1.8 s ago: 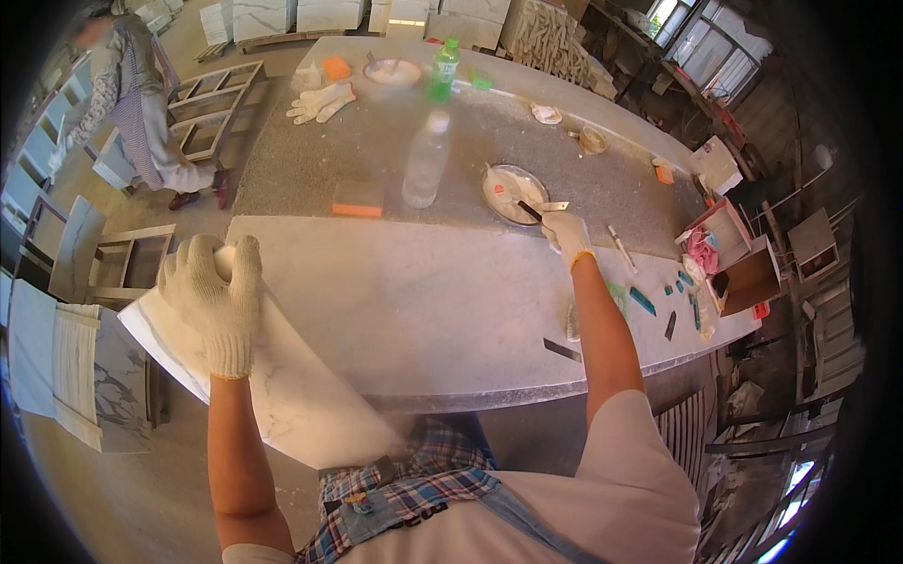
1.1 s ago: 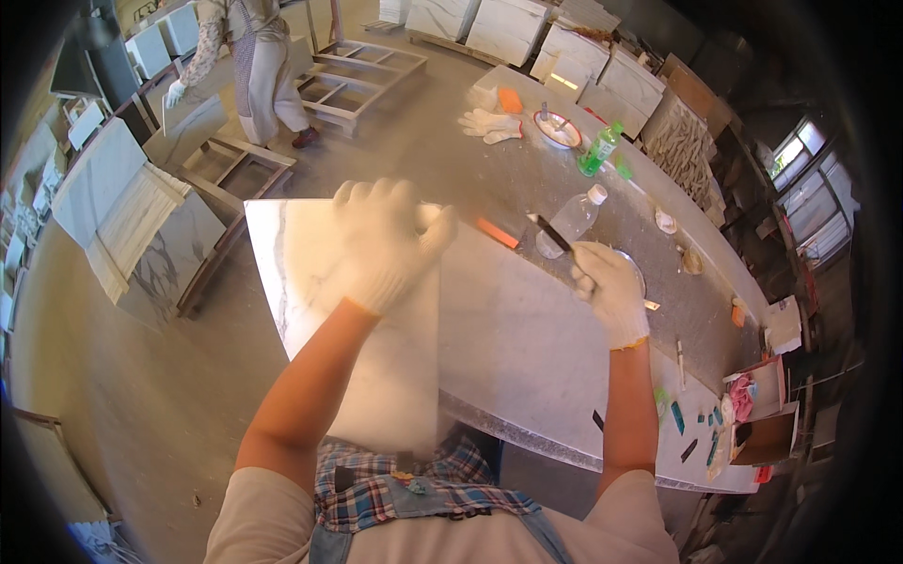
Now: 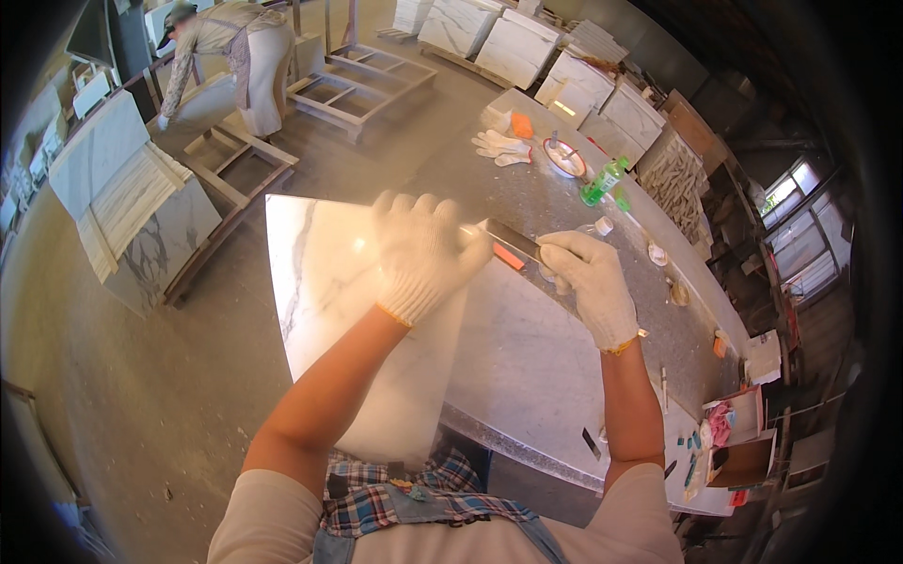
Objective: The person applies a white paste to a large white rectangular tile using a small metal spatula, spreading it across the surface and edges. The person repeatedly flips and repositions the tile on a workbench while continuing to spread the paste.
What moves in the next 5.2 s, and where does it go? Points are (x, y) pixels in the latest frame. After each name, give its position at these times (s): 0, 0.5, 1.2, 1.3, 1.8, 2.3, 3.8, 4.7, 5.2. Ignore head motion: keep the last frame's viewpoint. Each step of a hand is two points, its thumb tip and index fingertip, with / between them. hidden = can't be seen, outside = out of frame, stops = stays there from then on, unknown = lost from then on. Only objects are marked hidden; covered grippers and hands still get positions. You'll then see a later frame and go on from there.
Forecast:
white marble tile: (370, 320) (370, 319) (368, 318) (368, 318) (368, 318) (369, 317) (396, 326) (371, 320) (370, 319)
small white glue bottle with red label: (601, 297) (601, 297) (601, 297) (601, 297) (601, 297) (601, 297) (601, 297) (610, 268) (540, 250)
right hand: (548, 250)/(537, 248) (547, 253)/(537, 251) (550, 252)/(543, 247) (550, 250)/(540, 249) (540, 234)/(529, 237) (544, 239)/(535, 241) (617, 313)/(625, 319) (610, 275)/(605, 268) (559, 246)/(544, 244)

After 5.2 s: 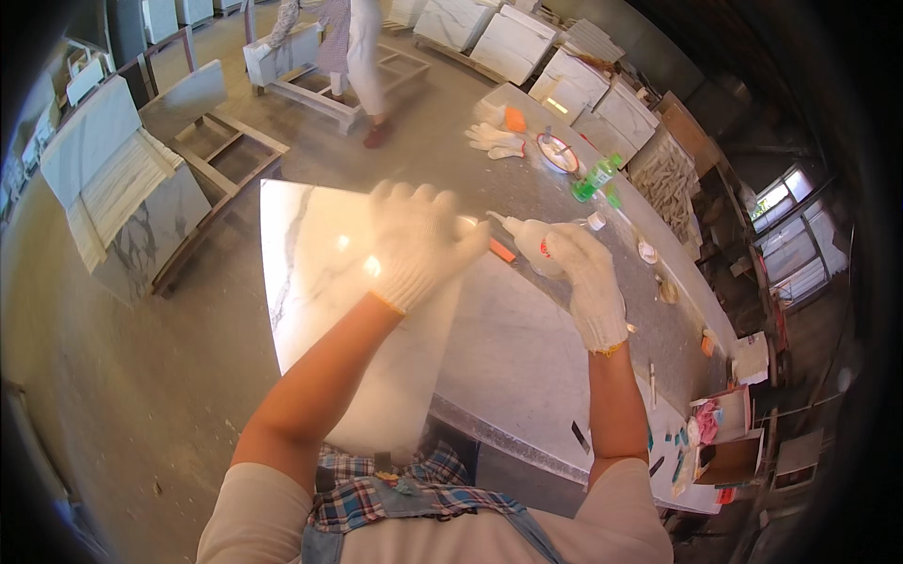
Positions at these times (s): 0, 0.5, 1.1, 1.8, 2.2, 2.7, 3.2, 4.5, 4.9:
white marble tile: (361, 307) (362, 307) (361, 307) (361, 308) (374, 322) (386, 317) (375, 315) (352, 317) (281, 319)
small white glue bottle with red label: (535, 241) (530, 239) (530, 241) (546, 244) (607, 286) (602, 292) stops
left hand: (478, 221)/(447, 214) (481, 222)/(448, 216) (481, 222)/(449, 216) (486, 228)/(447, 221) (444, 221)/(442, 195) (426, 211)/(425, 198) (430, 209)/(426, 204) (268, 247)/(281, 265) (143, 263)/(181, 237)
right hand: (553, 238)/(538, 236) (549, 234)/(536, 237) (547, 234)/(532, 238) (565, 240)/(548, 237) (609, 289)/(602, 284) (599, 296)/(602, 299) (553, 326)/(554, 323) (403, 408)/(407, 400) (384, 437)/(390, 417)

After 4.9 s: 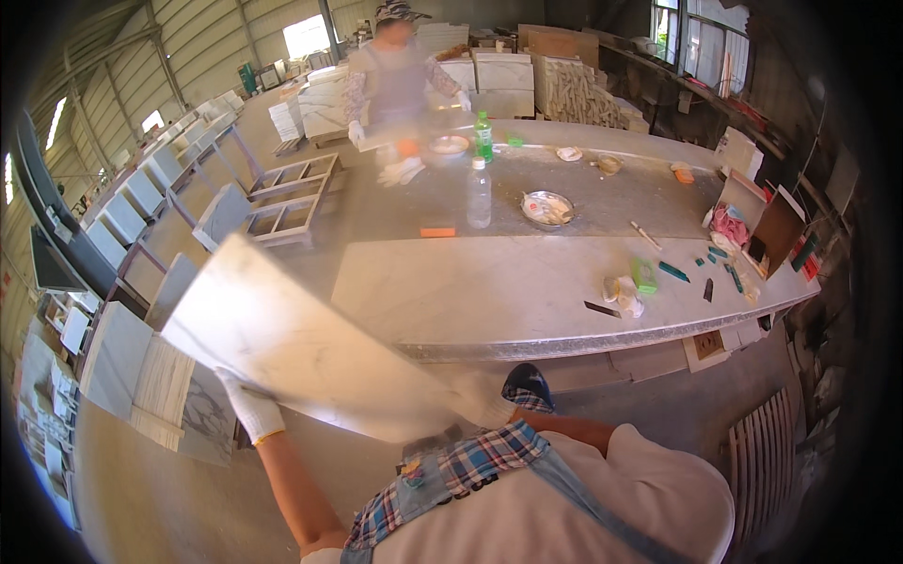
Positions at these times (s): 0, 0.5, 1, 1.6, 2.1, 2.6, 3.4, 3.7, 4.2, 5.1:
white marble tile: (317, 355) (385, 355) (493, 327) (485, 333) (486, 332) (497, 320) (497, 319) (494, 315) (474, 322) (472, 316)
small metal spatula blade: (558, 223) (558, 223) (558, 223) (558, 223) (558, 223) (558, 222) (565, 231) (568, 226) (478, 221) (436, 229)
left hand: (213, 370)/(232, 352) (291, 390)/(321, 356) (419, 369)/(446, 367) (445, 376)/(459, 384) (426, 261)/(407, 263) (421, 257)/(412, 282) (418, 260)/(415, 274) (424, 251)/(429, 258) (420, 251)/(425, 246) (423, 251)/(429, 247)
right hand: (434, 398)/(434, 386) (519, 363)/(523, 344) (602, 327)/(600, 315) (580, 304)/(590, 306) (583, 306)/(589, 308) (570, 221)/(573, 219) (573, 236)/(570, 233) (575, 232)/(574, 230) (502, 224)/(498, 229) (459, 231)/(457, 232)

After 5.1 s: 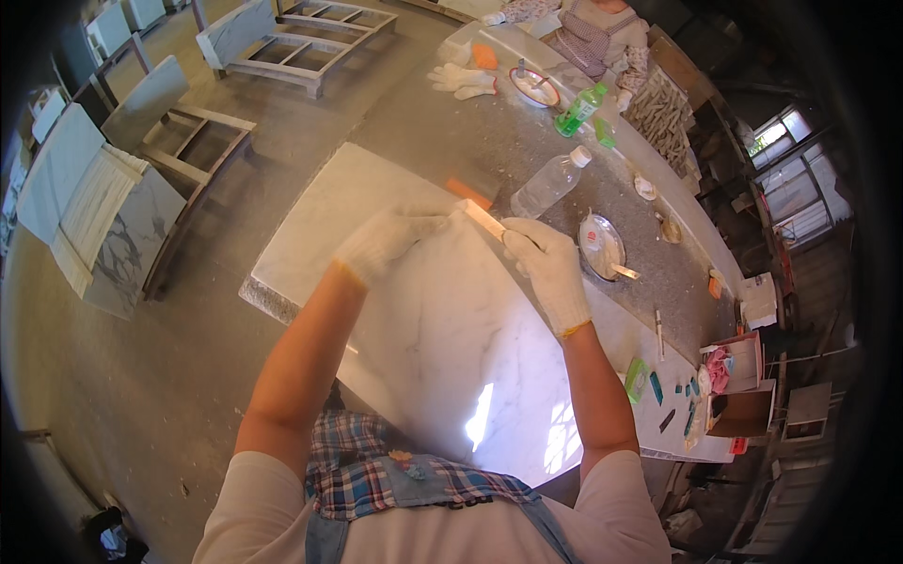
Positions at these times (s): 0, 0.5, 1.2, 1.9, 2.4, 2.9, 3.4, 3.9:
white marble tile: (459, 345) (457, 346) (455, 345) (476, 356) (466, 355) (458, 349) stops
small metal spatula blade: (485, 220) (484, 219) (543, 222) (598, 268) (596, 267) (549, 237) (486, 224) (483, 222)
right hand: (511, 236)/(504, 227) (509, 237)/(505, 224) (561, 241)/(553, 233) (603, 275)/(602, 272) (601, 273)/(603, 277) (570, 253)/(560, 248) (509, 239)/(501, 232) (507, 239)/(499, 231)

